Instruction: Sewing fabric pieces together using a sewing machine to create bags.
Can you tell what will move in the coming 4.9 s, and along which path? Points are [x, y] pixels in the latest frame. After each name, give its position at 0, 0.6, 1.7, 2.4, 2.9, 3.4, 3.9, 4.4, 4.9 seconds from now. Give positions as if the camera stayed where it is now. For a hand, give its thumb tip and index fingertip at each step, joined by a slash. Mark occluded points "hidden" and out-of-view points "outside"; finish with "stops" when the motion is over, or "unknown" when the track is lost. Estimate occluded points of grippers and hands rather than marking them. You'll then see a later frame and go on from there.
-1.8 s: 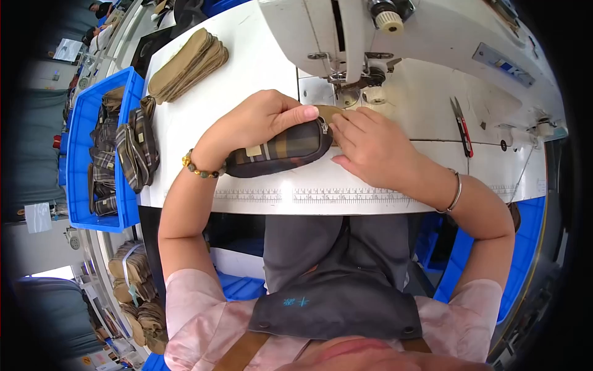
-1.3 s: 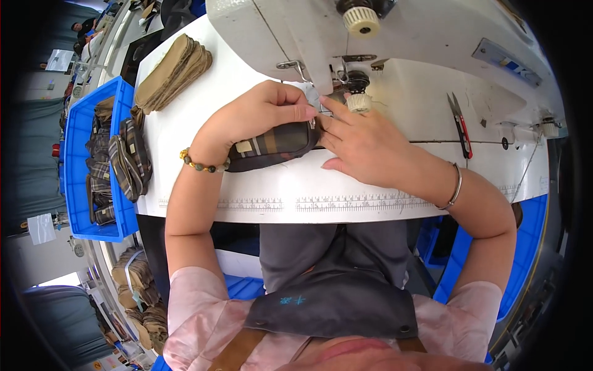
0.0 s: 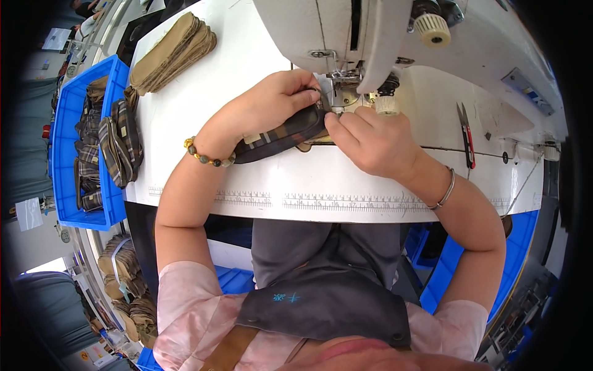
dark plaid zippered pouch piece: [281, 131] [282, 140] [281, 141] stops
tan oval fabric panel: [310, 140] [326, 107] [272, 124] stops
left hand: [318, 93]/[317, 102] [315, 106]/[315, 105] [317, 104]/[313, 102] [320, 102]/[317, 98] [320, 104]/[316, 99] [321, 107]/[318, 100] [320, 104]/[317, 98] stops
right hand: [342, 129]/[345, 129] [352, 125]/[347, 113] [343, 156]/[331, 135] [344, 160]/[332, 141] [344, 160]/[332, 140] [346, 149]/[331, 125] [347, 156]/[335, 128] stops

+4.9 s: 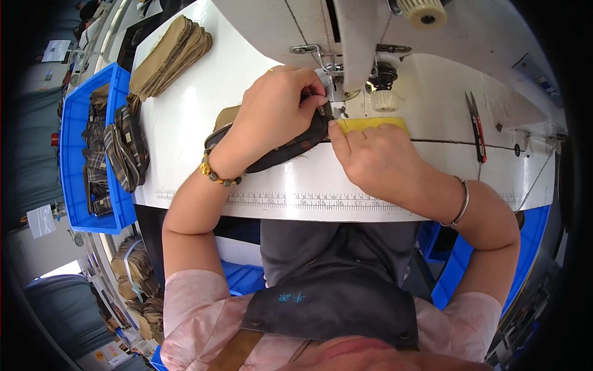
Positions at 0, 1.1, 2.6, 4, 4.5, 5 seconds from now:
dark plaid zippered pouch piece: [280, 142] [287, 112] [277, 106] [277, 107] [278, 109] [278, 102]
tan oval fabric panel: [269, 122] [266, 92] stops
left hand: [318, 98]/[314, 89] [314, 62]/[323, 55] [322, 95]/[329, 84] [324, 89]/[331, 79] [322, 92]/[326, 81] [319, 93]/[323, 81]
right hand: [351, 153]/[336, 127] [355, 113]/[348, 103] [359, 123]/[339, 104] [364, 125]/[338, 96] [363, 121]/[344, 97] [367, 117]/[345, 97]

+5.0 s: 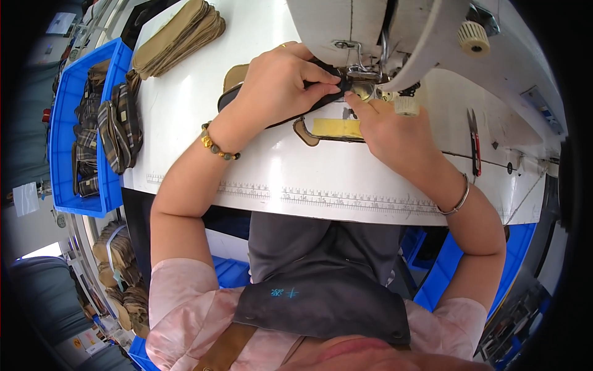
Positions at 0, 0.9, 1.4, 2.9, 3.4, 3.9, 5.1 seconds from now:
dark plaid zippered pouch piece: [284, 96] [293, 132] [289, 127] [297, 128] [296, 127] [297, 126] [316, 140]
tan oval fabric panel: [271, 83] [271, 133] [268, 129] [273, 131] [272, 131] [274, 127] [290, 147]
left hand: [327, 91]/[332, 81] [327, 90]/[328, 76] [320, 85]/[322, 71] [335, 89]/[329, 69] [335, 85]/[329, 68] [334, 83]/[322, 64] [293, 122]/[339, 105]
right hand: [370, 121]/[352, 99] [367, 121]/[354, 102] [362, 126]/[343, 101] [364, 118]/[348, 98] [364, 119]/[349, 99] [366, 115]/[351, 96] [342, 165]/[348, 159]

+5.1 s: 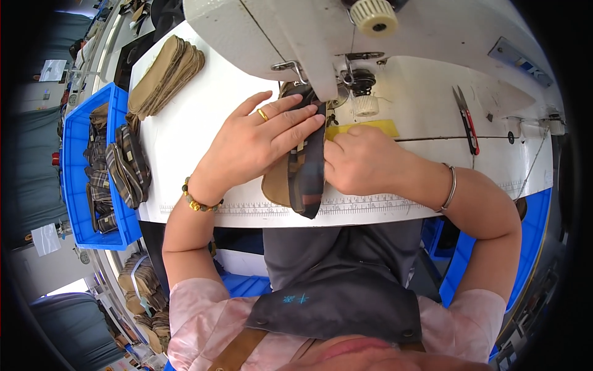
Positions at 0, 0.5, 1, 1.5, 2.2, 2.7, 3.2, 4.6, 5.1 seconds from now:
dark plaid zippered pouch piece: [306, 151] [301, 151] [311, 154] [311, 148] [304, 132] [305, 131] [305, 128] [296, 109] [299, 115]
tan oval fabric panel: [283, 162] [301, 160] [305, 162] [307, 156] [305, 146] [306, 147] [306, 146] [311, 142] [313, 145]
left hand: [282, 138]/[319, 114] [290, 127]/[304, 111] [303, 147]/[323, 116] [304, 139]/[321, 108] [290, 184]/[322, 150] [296, 181]/[324, 150] [302, 179]/[327, 155] [305, 133]/[304, 125] [304, 159]/[319, 145]
right hand: [336, 171]/[341, 164] [346, 172]/[350, 164] [346, 183]/[359, 184] [345, 173]/[356, 170] [348, 196]/[354, 197] [346, 197]/[351, 194] [349, 200]/[353, 194] [346, 189]/[345, 176] [344, 191]/[342, 176]

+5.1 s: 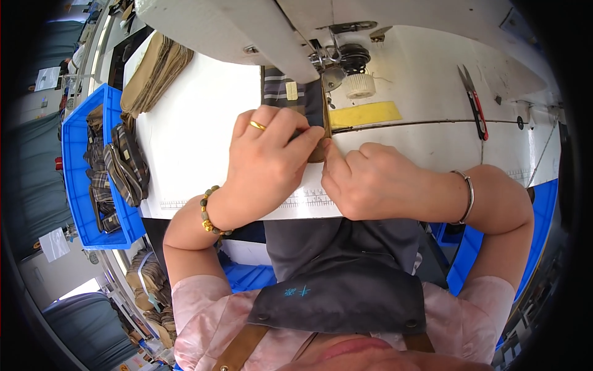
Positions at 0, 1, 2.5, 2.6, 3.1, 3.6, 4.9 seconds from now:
dark plaid zippered pouch piece: [293, 100] [296, 102] [302, 77] [304, 77] [304, 73] [286, 47] [280, 48]
tan oval fabric panel: [310, 132] [306, 131] [308, 111] [310, 111] [308, 96] [306, 91] hidden
left hand: [301, 146]/[316, 131] [316, 152]/[325, 134] [312, 108]/[321, 97] [311, 108]/[321, 97] [308, 89]/[308, 79] [305, 74]/[297, 68] [300, 94]/[303, 89]
right hand: [345, 179]/[343, 163] [349, 180]/[351, 168] [345, 138]/[341, 127] [345, 137]/[341, 126] [345, 117]/[328, 102] [349, 83]/[349, 89] [342, 88]/[348, 96]

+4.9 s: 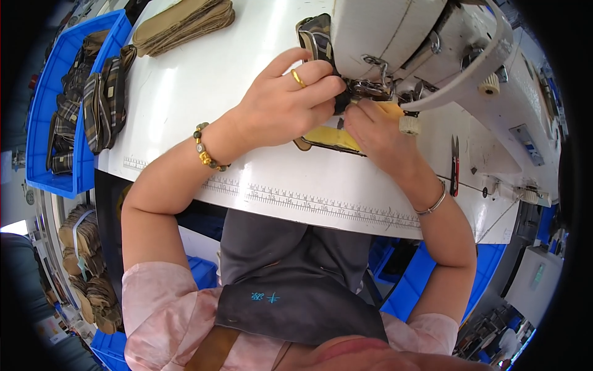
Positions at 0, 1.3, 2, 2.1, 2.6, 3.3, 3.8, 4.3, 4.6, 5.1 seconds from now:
dark plaid zippered pouch piece: [321, 58] [323, 82] [320, 84] [321, 82] [313, 86] [297, 74] [292, 73] [291, 72] [291, 73] [287, 75]
left hand: [320, 105]/[328, 102] [325, 108]/[332, 96] [325, 107]/[329, 95] [326, 105]/[330, 93] [326, 97]/[327, 85] [326, 97]/[328, 89] [333, 95]/[319, 84] [326, 94]/[318, 85] stops
right hand: [352, 115]/[356, 124] [349, 140]/[338, 122] [355, 133]/[346, 115] [354, 131]/[348, 119] [351, 134]/[352, 134] [352, 136]/[352, 135] [349, 138]/[353, 139] [346, 140]/[342, 133] stops

